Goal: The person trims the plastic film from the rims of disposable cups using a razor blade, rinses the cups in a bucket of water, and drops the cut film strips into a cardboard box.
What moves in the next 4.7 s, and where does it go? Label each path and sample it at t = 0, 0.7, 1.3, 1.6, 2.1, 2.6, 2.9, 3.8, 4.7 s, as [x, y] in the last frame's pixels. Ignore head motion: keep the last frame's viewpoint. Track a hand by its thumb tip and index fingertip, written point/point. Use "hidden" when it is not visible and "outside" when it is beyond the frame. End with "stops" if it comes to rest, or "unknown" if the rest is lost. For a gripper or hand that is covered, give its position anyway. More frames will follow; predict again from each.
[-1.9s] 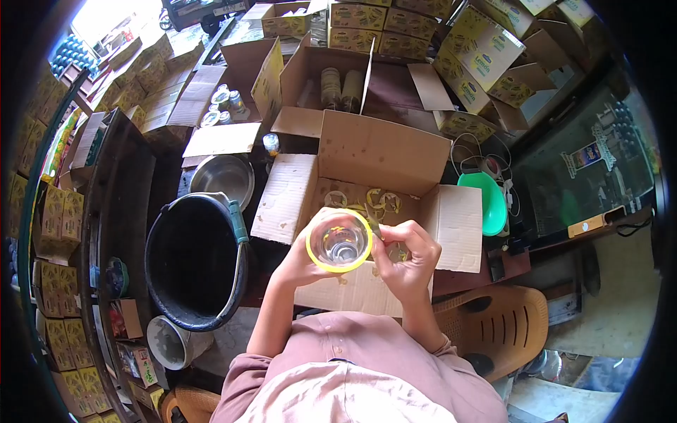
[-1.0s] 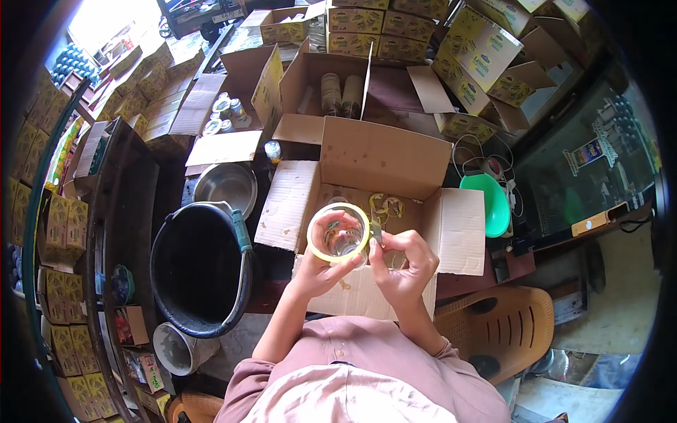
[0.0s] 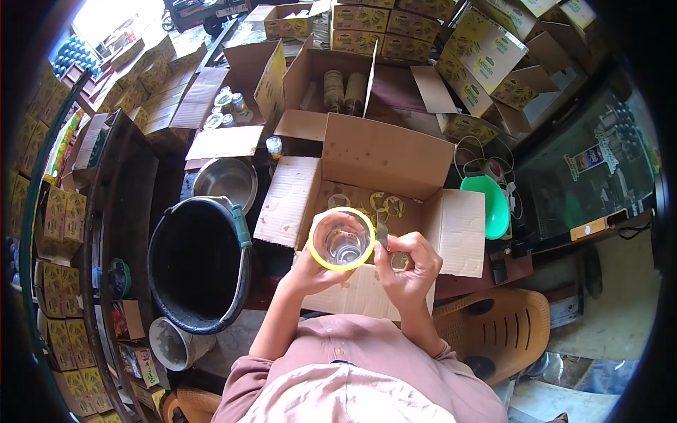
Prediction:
clear plastic cup with yellow rim: [342, 241] [349, 256] [342, 249] [346, 254] [332, 255] [325, 248] [329, 240] [346, 251] [347, 245]
long metal razor blade: [382, 235] [378, 233] [379, 240] [378, 237] [406, 216] [399, 218] [395, 219] [380, 232] [384, 225]
left hand: [359, 268]/[347, 218] [355, 285]/[355, 231] [351, 280]/[352, 228] [358, 284]/[360, 234] [338, 283]/[348, 238] [328, 267]/[334, 223] [349, 261]/[335, 215] [358, 276]/[349, 226] [357, 271]/[353, 223]
right hand: [378, 246]/[387, 242] [381, 248]/[383, 239] [379, 248]/[384, 243] [379, 250]/[382, 240] [402, 229]/[410, 225] [385, 242]/[388, 204] [392, 234]/[401, 218] [377, 248]/[382, 240] [381, 239]/[388, 230]

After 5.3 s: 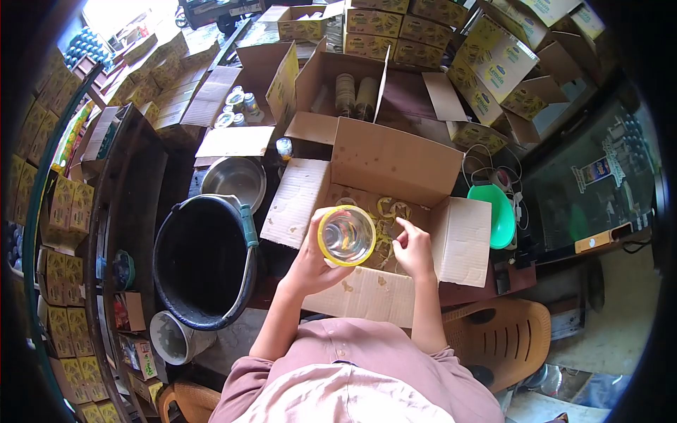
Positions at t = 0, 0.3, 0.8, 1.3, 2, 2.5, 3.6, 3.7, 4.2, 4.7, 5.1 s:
clear plastic cup with yellow rim: [345, 236] [346, 240] [308, 249] [188, 253] [197, 254] [185, 246] [284, 155] [289, 160] [290, 164] stops
long metal razor blade: [400, 224] [404, 221] [384, 222] [363, 224] [368, 227] [410, 246] [424, 253] [421, 252] [417, 246] [414, 246] [404, 244]
left hand: [356, 262]/[337, 214] [357, 264]/[334, 213] [332, 268]/[300, 219] [171, 262]/[180, 245] [184, 256]/[191, 242] [162, 241]/[184, 231] [276, 166]/[273, 150] [278, 165]/[280, 152] [294, 185]/[298, 170] [267, 135]/[255, 138] [242, 112]/[233, 98]
right hand: [398, 241]/[397, 222] [401, 232]/[404, 223] [388, 231]/[389, 223] [365, 235]/[366, 227] [367, 239]/[370, 233] [410, 242]/[412, 242] [422, 253]/[427, 250] [420, 254]/[424, 251] [413, 247]/[419, 246] [412, 247]/[417, 245] [402, 245]/[408, 243]

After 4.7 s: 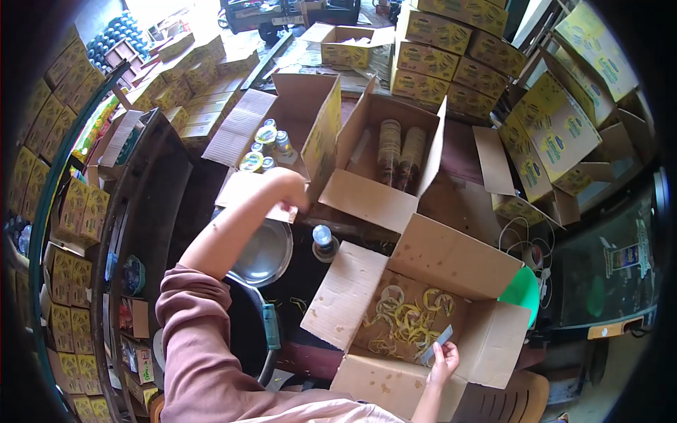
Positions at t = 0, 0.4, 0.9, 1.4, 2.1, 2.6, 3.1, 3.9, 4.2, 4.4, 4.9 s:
long metal razor blade: [438, 344] [429, 342] [427, 343] [426, 337] [382, 325] [360, 335] [340, 364] [201, 374] [199, 371] stops
plastic cup with yellow Lemon film lid: [269, 165] [274, 164] [281, 162] [174, 150] [191, 370] [198, 341] [211, 344] [211, 367] [217, 361] [215, 364] [218, 356]
left hand: [299, 209]/[285, 210] [273, 158]/[263, 138] [276, 159]/[277, 149] [157, 172]/[183, 158] [212, 389]/[194, 345] [225, 350]/[194, 329] [234, 354]/[220, 341] [235, 375]/[217, 351] [242, 368]/[219, 344] [238, 370]/[219, 349] [238, 359]/[218, 338]
right hand: [435, 344]/[441, 342] [426, 343]/[433, 342] [424, 343]/[431, 342] [423, 337]/[429, 332] [379, 337]/[383, 316] [358, 342]/[361, 324] [338, 372]/[341, 353] [221, 379]/[199, 373] [222, 378]/[203, 375] stops

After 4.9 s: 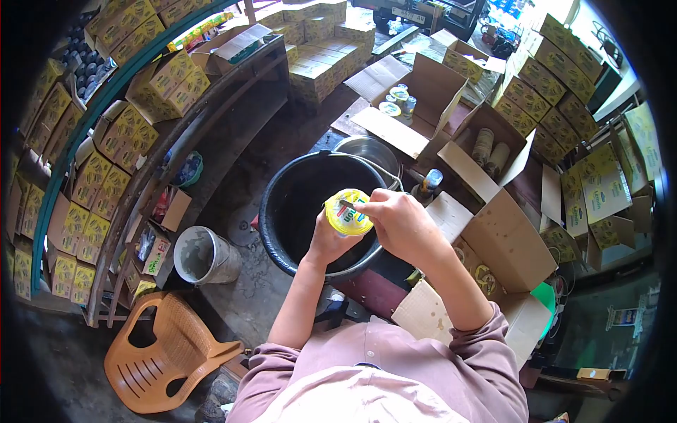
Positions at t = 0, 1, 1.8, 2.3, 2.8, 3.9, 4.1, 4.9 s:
long metal razor blade: [354, 205] [355, 213] [351, 219] [354, 217] [357, 217] [470, 275] [443, 285] [432, 294]
plastic cup with yellow Lemon film lid: [349, 216] [353, 224] [358, 228] [356, 226] [356, 225] [318, 227] [317, 221] [314, 214]
left hand: [366, 226]/[356, 201] [371, 246]/[364, 209] [370, 251]/[366, 213] [371, 250]/[366, 210] [372, 250]/[367, 211] [316, 248]/[310, 226] [313, 244]/[306, 217] [312, 235]/[305, 200]
right hand: [377, 217]/[359, 209] [383, 213]/[363, 214] [379, 219]/[356, 220] [387, 218]/[363, 217] [392, 214]/[371, 214] [468, 288]/[481, 273] [443, 295]/[456, 275] [439, 304]/[448, 267]

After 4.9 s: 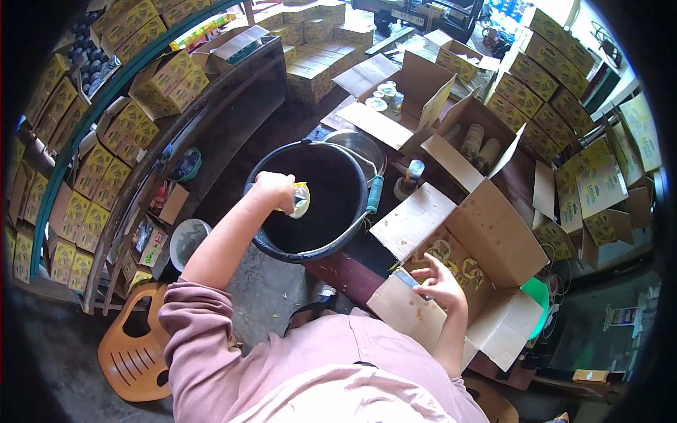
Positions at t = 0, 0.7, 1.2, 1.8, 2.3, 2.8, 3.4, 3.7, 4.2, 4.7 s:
long metal razor blade: [409, 281] [463, 266] [461, 275] [468, 285] [395, 283] [402, 278] [389, 271] [384, 273] [444, 261] [393, 193]
plastic cup with yellow Lemon film lid: [291, 198] [289, 188] [288, 179] [288, 229] [292, 233] [289, 232] [291, 233] [297, 214] [304, 201] [314, 196]
left hand: [288, 216]/[284, 185] [293, 184]/[298, 181] [290, 175]/[291, 170] [293, 235]/[285, 219] [297, 246]/[286, 224] [292, 242]/[281, 223] [295, 240]/[282, 223] [298, 229]/[288, 214] [312, 205]/[305, 192] [329, 216]/[312, 188]
right hand: [416, 291]/[427, 255] [461, 278]/[473, 262] [458, 288]/[469, 273] [464, 297]/[475, 282] [404, 293]/[414, 258] [411, 291]/[421, 247] [394, 281]/[407, 251] [389, 283]/[404, 255] [442, 272]/[453, 261] [393, 211]/[397, 199]

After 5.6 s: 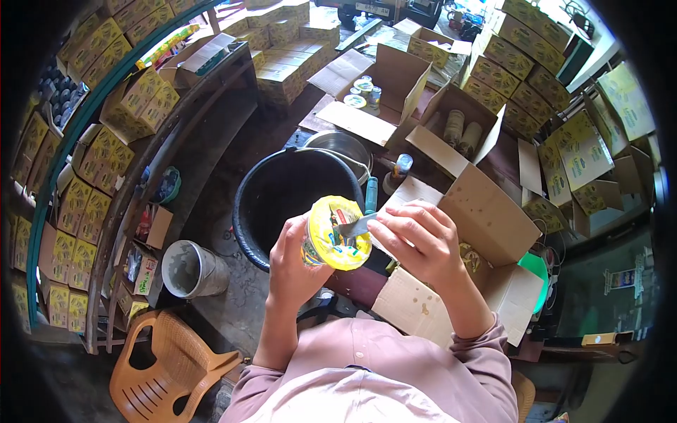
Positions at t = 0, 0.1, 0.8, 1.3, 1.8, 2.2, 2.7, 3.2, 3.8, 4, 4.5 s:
long metal razor blade: [359, 226] [360, 229] [375, 228] [371, 221] [386, 211] [390, 214] [382, 214] [403, 206] [408, 208] [416, 209] [471, 232]
plastic cup with yellow Lemon film lid: [333, 236] [337, 237] [357, 235] [355, 228] [353, 225] [361, 227] [367, 223] [367, 223] [371, 225] [376, 228] [432, 245]
left hand: [344, 249]/[314, 216] [347, 250]/[319, 217] [367, 248]/[340, 214] [362, 247]/[340, 211] [361, 247]/[340, 207] [366, 251]/[350, 211] [372, 249]/[361, 211] [371, 250]/[363, 211] [375, 250]/[368, 211] [379, 254]/[372, 216] [426, 272]/[429, 235]
right hand: [383, 235]/[377, 228] [386, 238]/[381, 230] [396, 235]/[393, 219] [394, 225]/[396, 199] [407, 218]/[410, 192] [411, 220]/[414, 192] [402, 220]/[404, 191] [420, 214]/[422, 184] [423, 216]/[424, 187] [426, 216]/[430, 190] [470, 246]/[482, 221]

